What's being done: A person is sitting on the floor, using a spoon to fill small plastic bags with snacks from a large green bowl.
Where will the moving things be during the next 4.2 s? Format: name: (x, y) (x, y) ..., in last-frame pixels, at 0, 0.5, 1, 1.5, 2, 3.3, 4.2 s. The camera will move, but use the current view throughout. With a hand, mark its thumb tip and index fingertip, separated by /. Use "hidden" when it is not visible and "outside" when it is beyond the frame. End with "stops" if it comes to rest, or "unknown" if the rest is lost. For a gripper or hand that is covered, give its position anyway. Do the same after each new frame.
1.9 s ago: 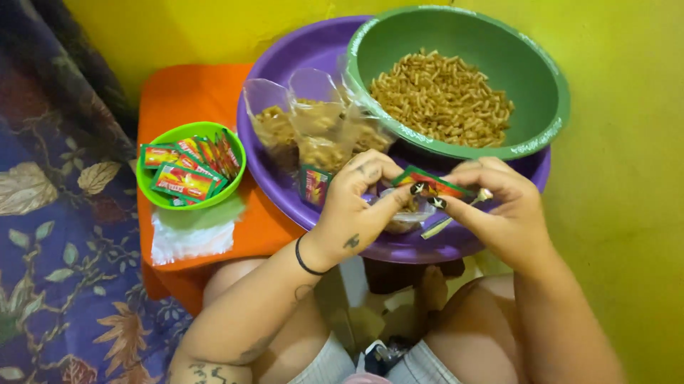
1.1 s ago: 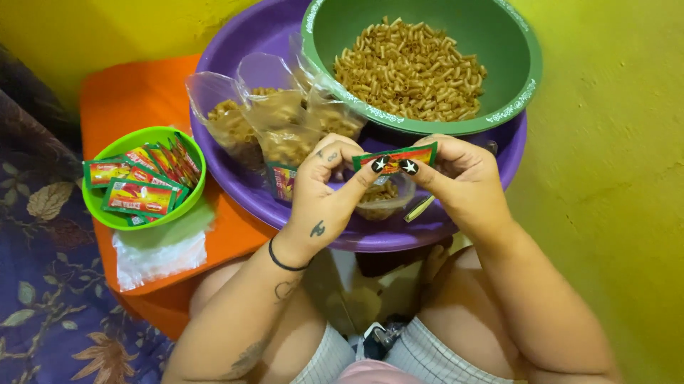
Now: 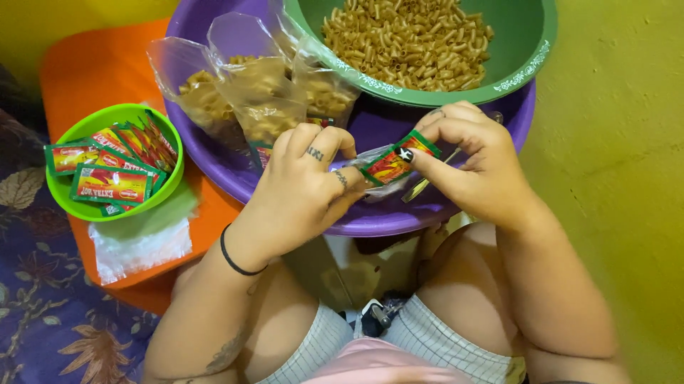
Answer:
red and green sauce sachet: (398, 160) (378, 175) (373, 182) (377, 195) (380, 192) (379, 192) (377, 183)
metal spoon: (440, 171) (440, 171) (440, 171) (440, 171) (440, 171) (436, 178) (477, 127)
small clear plastic snack bag: (377, 178) (373, 176) (371, 178) (382, 183) (380, 177) (386, 173) (383, 165)
left hand: (363, 185)/(358, 178) (361, 187)/(352, 183) (358, 187)/(348, 183) (366, 178)/(361, 170) (358, 182)/(371, 161) (359, 172)/(369, 160) (357, 174)/(361, 156)
right hand: (417, 161)/(419, 155) (382, 185)/(388, 181) (374, 196)/(383, 188) (407, 178)/(394, 170) (410, 174)/(390, 162) (437, 191)/(434, 178) (482, 154)/(475, 132)

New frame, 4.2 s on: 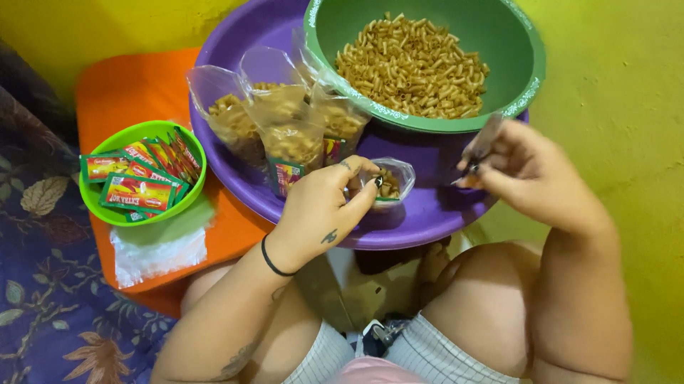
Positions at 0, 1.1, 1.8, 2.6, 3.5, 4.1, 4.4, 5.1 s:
red and green sauce sachet: (387, 199) (386, 205) (390, 205) (387, 205) (387, 205) (384, 203) (386, 205) (374, 189)
metal spoon: (478, 151) (557, 55) (466, 93) (474, 130) (498, 154) (477, 168) (445, 182) (417, 187)
small clear plastic snack bag: (389, 185) (387, 188) (389, 192) (389, 194) (389, 188) (383, 187) (385, 189) (373, 170)
left hand: (369, 191)/(371, 174) (369, 196)/(371, 184) (372, 197)/(373, 180) (371, 197)/(378, 173) (369, 198)/(377, 170) (369, 196)/(374, 166) (369, 196)/(375, 166) (357, 182)/(363, 151)
right hand: (482, 175)/(475, 155) (604, 6)/(567, 24) (489, 65)/(483, 74) (521, 79)/(511, 94) (528, 121)/(523, 132) (497, 135)/(493, 139) (466, 147)/(455, 142) (477, 207)/(452, 197)

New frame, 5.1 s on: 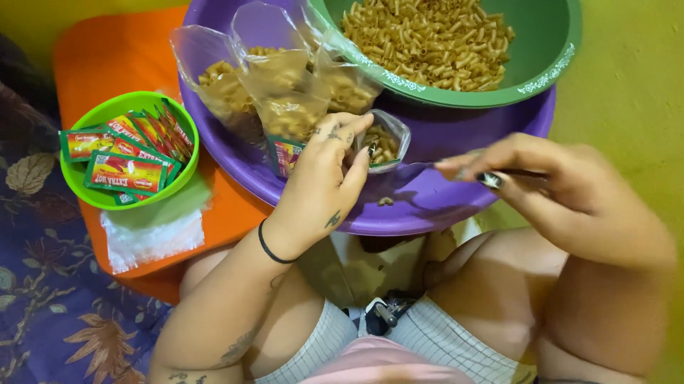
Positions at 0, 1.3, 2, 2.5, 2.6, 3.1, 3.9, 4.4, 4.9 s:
red and green sauce sachet: (384, 165) (385, 175) (384, 183) (394, 189) (395, 189) (390, 189) (387, 192) stops
metal spoon: (438, 164) (451, 137) (460, 158) (505, 37) (490, 57) (492, 61) (512, 89) (510, 94) (479, 66)
small clear plastic snack bag: (383, 144) (383, 156) (386, 172) (393, 173) (393, 176) stops
left hand: (365, 158)/(372, 122) (360, 168)/(380, 128) (356, 167)/(382, 146) (375, 174)/(389, 160) (378, 170)/(385, 163) (374, 168)/(379, 155) (367, 169)/(382, 155) (360, 170)/(372, 147) (365, 171)/(381, 164)
right hand: (500, 187)/(472, 176) (486, 152)/(488, 133) (502, 157)/(496, 131) (545, 31)/(534, 26) (507, 45)/(493, 49) (558, 20)/(539, 33) (612, 47)/(590, 55) (589, 88)/(576, 76) (501, 37)/(489, 40)

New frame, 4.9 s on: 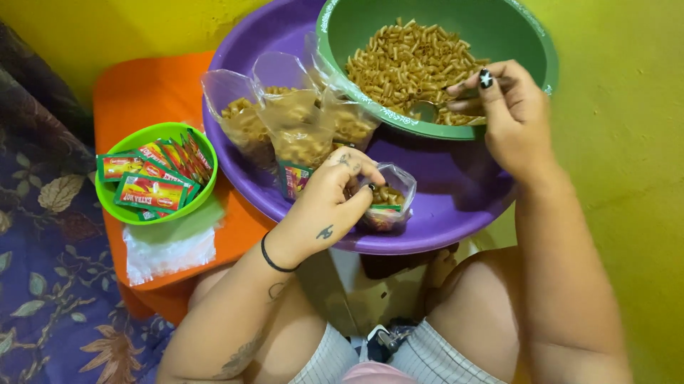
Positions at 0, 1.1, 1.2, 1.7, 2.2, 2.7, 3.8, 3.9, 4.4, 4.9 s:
red and green sauce sachet: (384, 213) (385, 214) (384, 214) (383, 214) (384, 214) (384, 213) (384, 199) (383, 195) (388, 208) (389, 208)
metal spoon: (465, 103) (493, 90) (500, 91) (477, 134) (441, 183) (434, 178) (438, 197) (437, 197) (506, 120) (470, 102)
left hand: (366, 192)/(380, 186) (363, 196)/(386, 176) (362, 196)/(387, 176) (362, 195)/(375, 167) (363, 193)/(372, 172) (384, 225)/(369, 151) (377, 220)/(383, 150) (381, 219)/(382, 149) (389, 224)/(377, 155) (399, 231)/(389, 187)
right hand: (482, 80)/(473, 82) (568, 51)/(552, 57) (573, 55)/(557, 56) (536, 105)/(524, 106) (458, 182)/(454, 177) (473, 183)/(478, 175) (428, 204)/(417, 196) (440, 199)/(429, 197) (577, 124)/(550, 118) (500, 80)/(485, 86)

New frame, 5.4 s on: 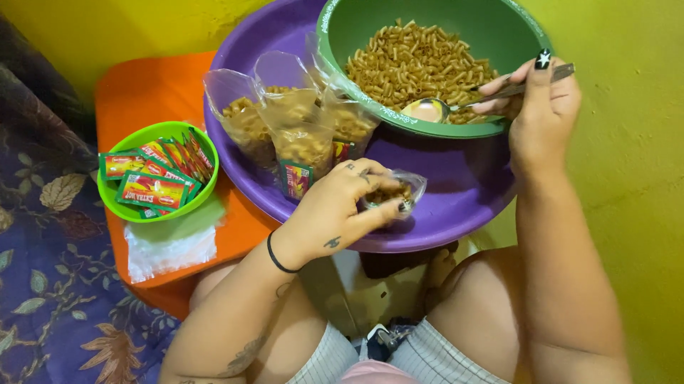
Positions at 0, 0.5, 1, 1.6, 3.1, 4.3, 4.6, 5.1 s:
metal spoon: (486, 97) (498, 98) (507, 90) (463, 100) (467, 93) (481, 68) (464, 88) (478, 84)
left hand: (395, 212)/(400, 191) (373, 194)/(386, 182) (362, 196)/(385, 186) (360, 197)/(385, 179) (376, 194)/(385, 180) (362, 197)/(386, 177) stops
right hand: (543, 63)/(521, 77) (575, 58)/(550, 77) (567, 77)/(546, 76) (511, 63)/(495, 74) (501, 58)/(494, 69) (497, 60)/(489, 57) (485, 54)/(481, 62) (539, 39)/(521, 55)

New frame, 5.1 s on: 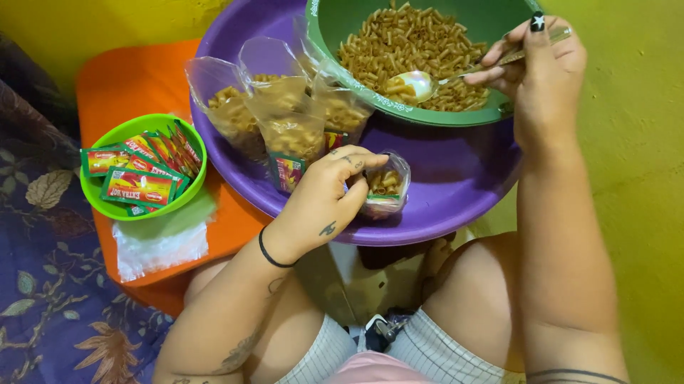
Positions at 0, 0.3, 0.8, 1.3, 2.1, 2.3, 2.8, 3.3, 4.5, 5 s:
metal spoon: (476, 68) (492, 79) (496, 133) (521, 139) (526, 128) (539, 123) (432, 177) (428, 175) (442, 162) (446, 144)
left hand: (357, 184)/(383, 163) (354, 181)/(381, 160) (355, 183)/(382, 160) (356, 181)/(382, 158) (357, 180)/(383, 158) (357, 180)/(383, 158) (358, 181)/(383, 159) (357, 182)/(383, 161) (381, 215)/(373, 148) (380, 218)/(371, 143)
right hand: (539, 20)/(520, 37) (572, 25)/(553, 39) (577, 115)/(557, 114) (579, 106)/(574, 107) (583, 95)/(569, 102) (589, 98)/(585, 101) (470, 193)/(443, 177) (484, 137)/(477, 110) (465, 169)/(464, 160) (469, 124)/(481, 112)

